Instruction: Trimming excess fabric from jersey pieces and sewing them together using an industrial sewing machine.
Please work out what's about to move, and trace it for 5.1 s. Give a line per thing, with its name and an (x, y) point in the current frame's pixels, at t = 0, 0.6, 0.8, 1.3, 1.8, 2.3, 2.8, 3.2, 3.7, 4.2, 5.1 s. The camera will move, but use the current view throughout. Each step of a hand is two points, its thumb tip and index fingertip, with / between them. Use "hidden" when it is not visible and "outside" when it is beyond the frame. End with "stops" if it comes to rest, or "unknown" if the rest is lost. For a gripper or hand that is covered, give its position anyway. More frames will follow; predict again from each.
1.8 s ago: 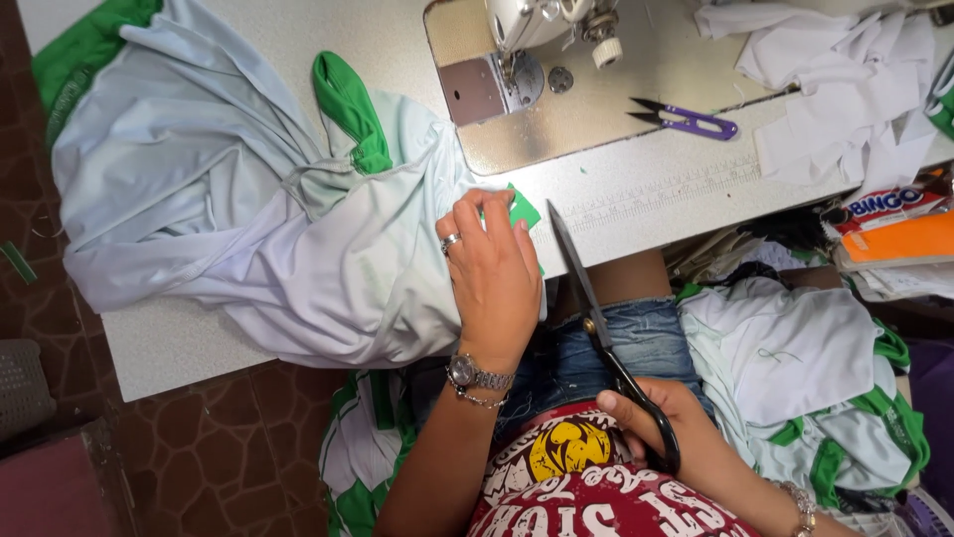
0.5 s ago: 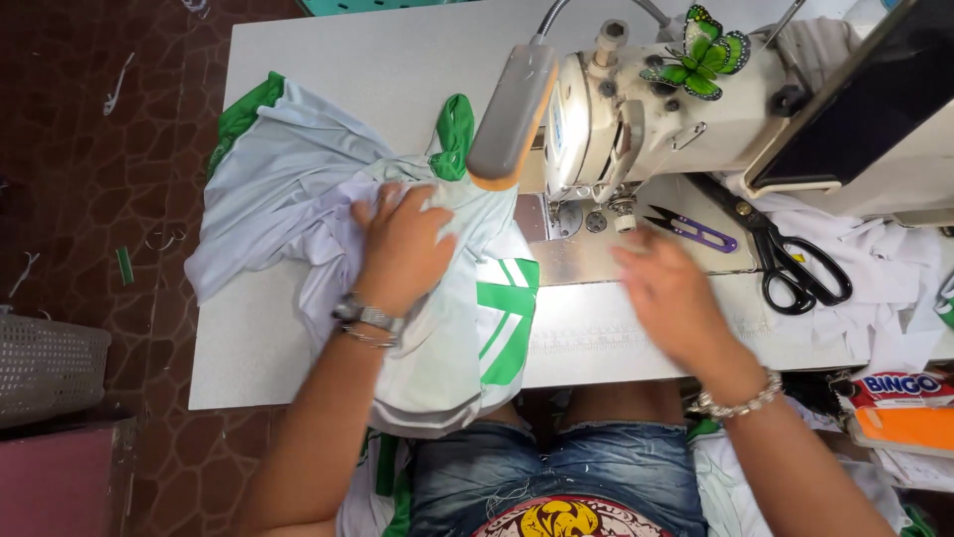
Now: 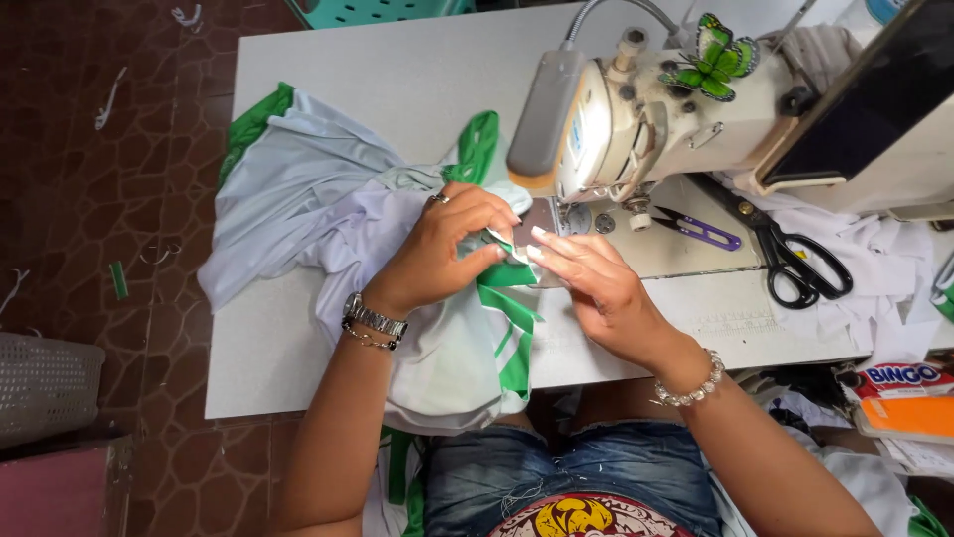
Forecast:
white and green jersey: (380, 246) (373, 234) (370, 231) (373, 243) (370, 228) (393, 264) (381, 239) (378, 216) (373, 222) (369, 209) (359, 217)
left hand: (512, 249)/(509, 242) (528, 293)/(501, 273) (530, 275)/(525, 269) (535, 270)/(521, 244) (511, 283)/(506, 212) (490, 137)/(465, 117) (404, 380)/(367, 348) (305, 196)/(303, 162) (545, 270)/(548, 230) (552, 238)/(547, 192) (553, 276)/(592, 260)
right hand: (565, 278)/(532, 257) (571, 270)/(574, 269) (564, 275)/(570, 268) (568, 300)/(573, 289) (567, 299)/(559, 282) (549, 310)/(548, 281) (579, 320)/(557, 276) (558, 304)/(556, 276) (560, 296)/(559, 281) (559, 261)/(561, 248) outside

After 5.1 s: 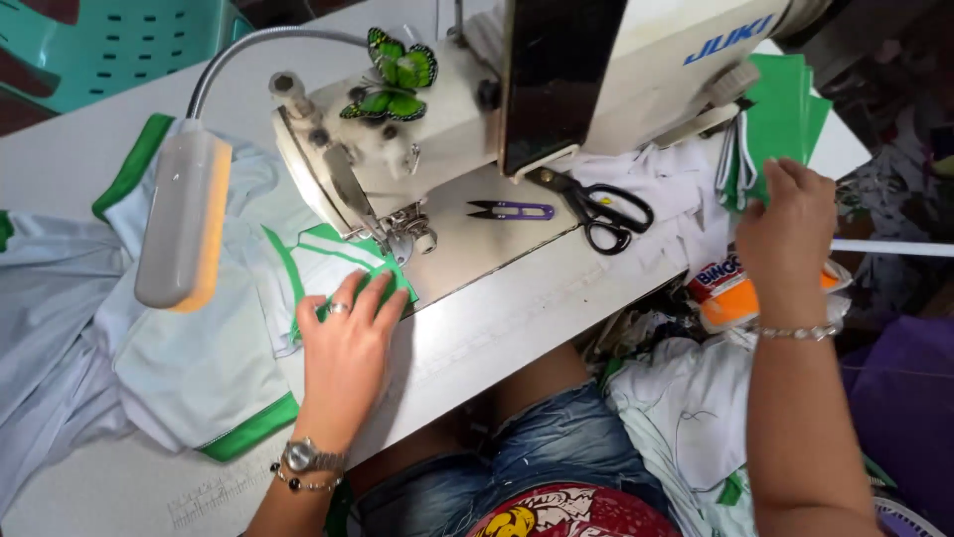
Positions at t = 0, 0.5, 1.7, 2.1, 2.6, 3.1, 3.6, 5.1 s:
green collar strip with white piping: (775, 127) (783, 171) (274, 268) (239, 235) (244, 210) (230, 196) (221, 189) (214, 181)
left hand: (368, 322)/(400, 292) (534, 409)/(551, 369) (135, 215)/(77, 130) (340, 350)/(313, 285) (349, 271)/(347, 244) (358, 274)/(357, 250) (374, 264)/(355, 224) (383, 264)/(357, 219)
right hand: (764, 201)/(774, 161) (856, 191)/(824, 180) (358, 306)/(342, 287) (386, 283)/(373, 268) (414, 301)/(401, 280) (398, 300)/(394, 299) (393, 295)/(395, 299) (392, 291)/(395, 296)

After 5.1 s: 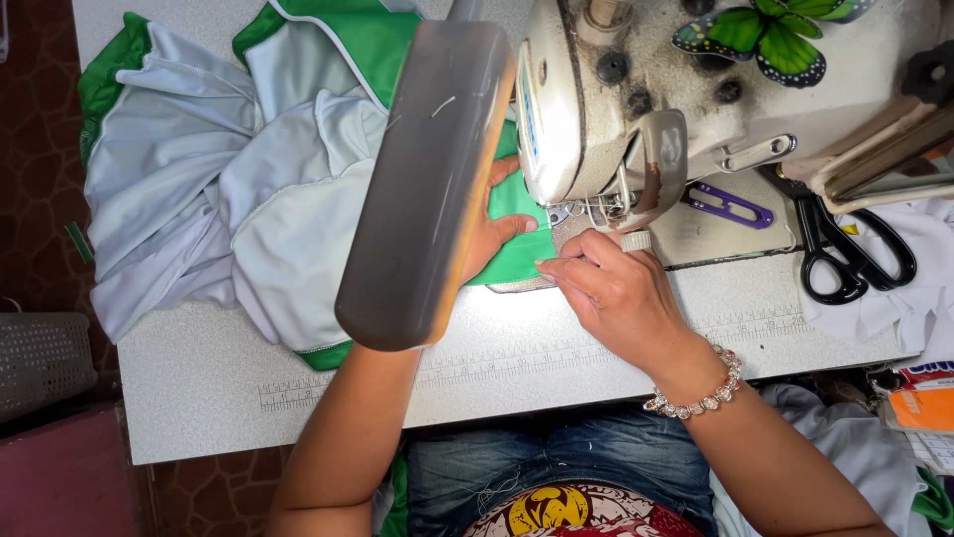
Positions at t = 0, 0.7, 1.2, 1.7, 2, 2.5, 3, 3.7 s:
white and green jersey: (261, 194) (250, 205) (224, 229) (216, 249) (220, 260) (203, 286) (229, 262) (238, 252)
green collar strip with white piping: (380, 60) (381, 59) (396, 79) (397, 76) (390, 82) (380, 77) (375, 70) (377, 78)
left hand: (538, 220)/(522, 152) (537, 221)/(522, 154) (539, 220)/(524, 151) (527, 227)/(517, 154) (512, 255)/(502, 250) (509, 233)/(495, 239) (518, 275)/(520, 270) (504, 228)/(498, 234)
right hand: (549, 266)/(549, 273) (549, 270)/(546, 275) (589, 247)/(551, 241) (574, 239)/(551, 242) (577, 240)/(557, 246) (574, 253)/(564, 246) (568, 242)/(556, 240) (551, 227)/(549, 236)

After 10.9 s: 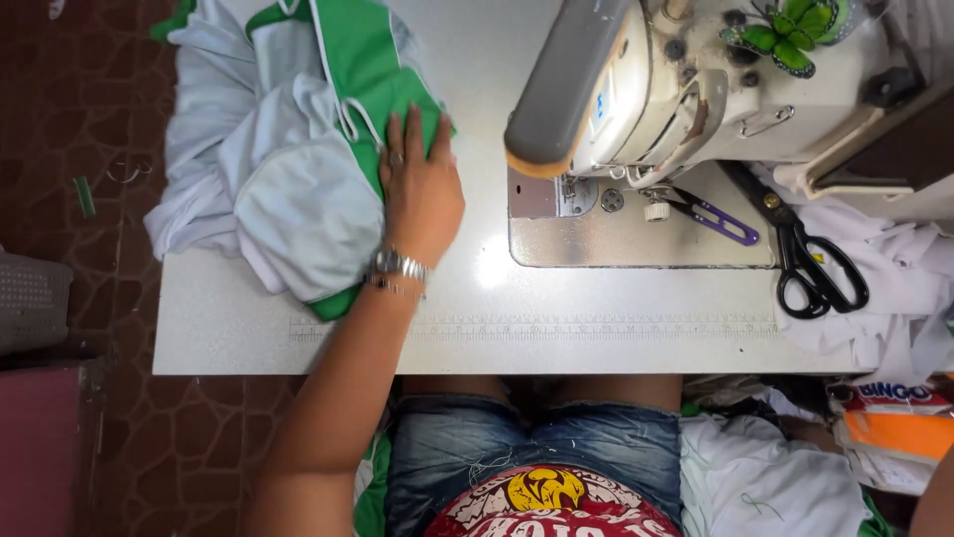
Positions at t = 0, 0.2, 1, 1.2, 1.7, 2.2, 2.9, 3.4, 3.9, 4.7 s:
white and green jersey: (283, 164) (283, 198) (283, 207) (282, 203) (285, 206) (286, 200) (287, 185) (292, 227) (302, 173) (318, 294)
purple thread snips: (714, 216) (714, 216) (550, 258) (519, 237) (509, 249) (610, 243) (726, 230) stops
green collar strip with white piping: (370, 82) (371, 117) (365, 125) (368, 124) (380, 146) (387, 142) (389, 149) (539, 417) (580, 470) (385, 440)
left hand: (450, 164)/(447, 122) (470, 228)/(462, 190) (476, 211)/(455, 226) (471, 217)/(449, 235) (482, 226)/(461, 234) (518, 185)/(508, 193) (334, 42)/(307, 59) (408, 317)/(414, 298) (245, 237)/(235, 238) (59, 294)/(78, 251)
right hand: (863, 247)/(866, 239) (778, 242)/(778, 235) (532, 274)/(550, 262) (510, 250)/(526, 256) (509, 256)/(519, 283) (590, 256)/(605, 251) (635, 262)/(635, 240) (584, 458)/(588, 431) outside/(788, 534) (393, 339)/(397, 321)

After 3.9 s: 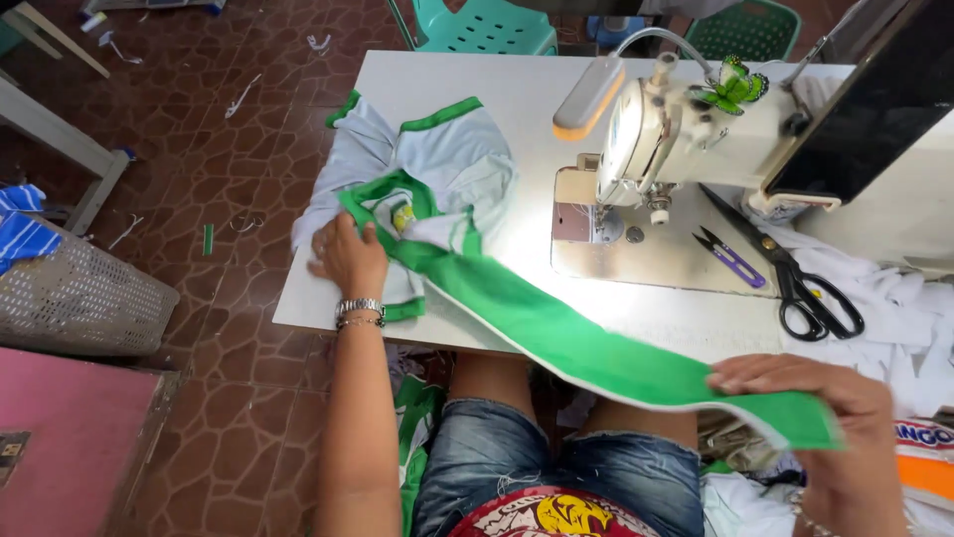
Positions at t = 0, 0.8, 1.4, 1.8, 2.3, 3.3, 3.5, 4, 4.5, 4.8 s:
white and green jersey: (410, 194) (431, 227) (417, 247) (416, 251) (400, 243) (402, 234) (432, 272) (436, 278) (444, 286) (430, 281)
green collar strip with white piping: (596, 351) (461, 319) (491, 344) (498, 339) (418, 322) (471, 325) (543, 349) (557, 333) (502, 373) (498, 379)
left hand: (369, 224)/(361, 225) (327, 171)/(348, 147) (493, 187)/(480, 189) (494, 241)/(470, 232) (381, 152)/(377, 143) (519, 223)/(529, 212) (552, 245)/(564, 236) (559, 251)/(566, 231) (483, 232)/(479, 206) (428, 290)/(427, 278)
right hand: (771, 415)/(747, 391) (478, 247)/(480, 241) (575, 318)/(578, 308) (536, 273)/(536, 269) (454, 287)/(460, 279) (498, 301)/(495, 289) (606, 339)/(604, 336) (655, 328)/(620, 327) (565, 296)/(578, 294) (562, 296)/(576, 294)

